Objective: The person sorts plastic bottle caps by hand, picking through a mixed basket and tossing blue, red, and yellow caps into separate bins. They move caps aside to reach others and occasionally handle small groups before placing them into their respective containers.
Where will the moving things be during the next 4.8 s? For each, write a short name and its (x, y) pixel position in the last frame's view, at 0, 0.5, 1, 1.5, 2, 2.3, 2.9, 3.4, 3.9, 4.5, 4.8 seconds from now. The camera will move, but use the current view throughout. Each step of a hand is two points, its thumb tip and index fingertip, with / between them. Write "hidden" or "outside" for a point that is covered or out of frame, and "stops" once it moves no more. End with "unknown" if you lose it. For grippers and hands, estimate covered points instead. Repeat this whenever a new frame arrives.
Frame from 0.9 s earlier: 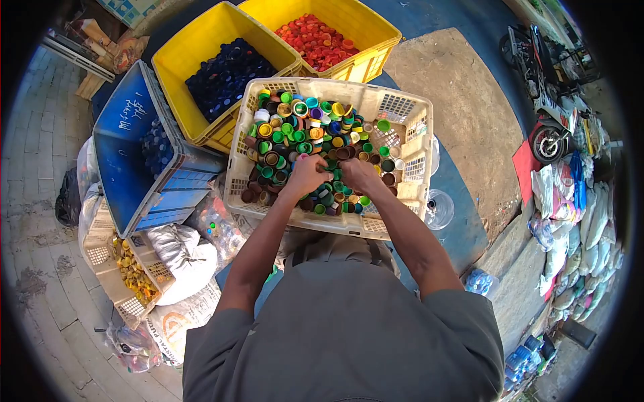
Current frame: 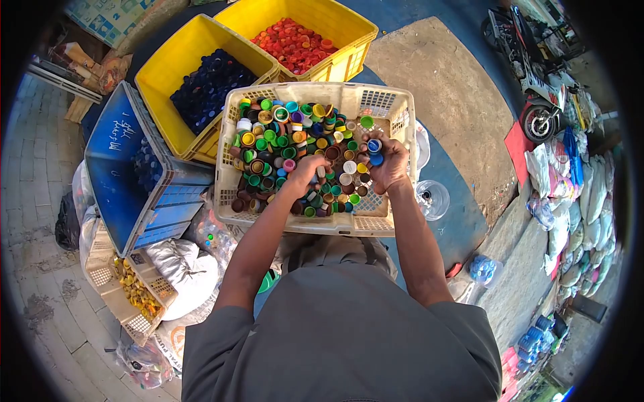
handful of white and blue bottle caps: (321, 172) (314, 166) (307, 159) (284, 156) (216, 192) (166, 193) hidden hidden hidden hidden hidden
handful of blue and white bottle caps: (375, 152) (375, 161) (354, 158) (334, 155) (236, 173) (172, 180) hidden hidden hidden hidden hidden
left hand: (328, 160)/(330, 166) (346, 189)/(345, 170) (307, 153)/(312, 149) (263, 141)/(284, 134) (189, 195)/(200, 180) (143, 209)/(155, 189) (159, 183)/(165, 174) (366, 159)/(363, 148) (389, 165)/(387, 152) (318, 135)/(317, 140) (332, 143)/(321, 137)
right hand: (386, 140)/(374, 134) (368, 141)/(371, 144) (344, 170)/(353, 167) (333, 150)/(337, 160) (244, 143)/(222, 153) (171, 155)/(160, 170) (214, 154)/(213, 150) (357, 193)/(364, 180) (387, 199)/(394, 187) (368, 139)/(372, 135) (371, 147)/(375, 140)

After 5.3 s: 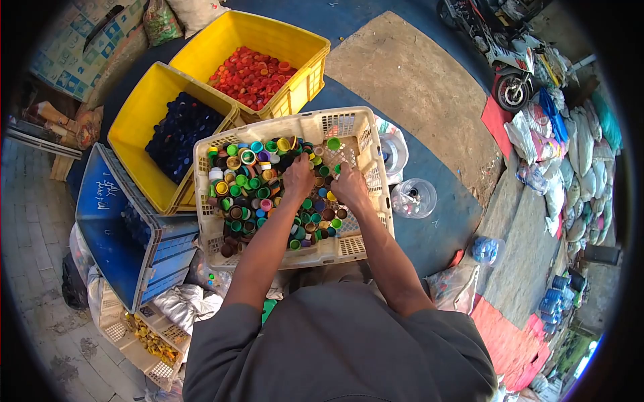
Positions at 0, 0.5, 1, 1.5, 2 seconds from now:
small bunch of white bottle caps: (283, 188) (280, 188) (266, 212) (275, 209) hidden
left hand: (314, 171)/(306, 158) (274, 179)/(282, 179) (261, 191)/(266, 196) (282, 191)/(283, 193) (283, 231)/(291, 225)
right hand: (338, 180)/(344, 171) (320, 151)/(325, 146) (314, 154)/(319, 148) (339, 141)/(329, 142) (313, 222)/(309, 213)

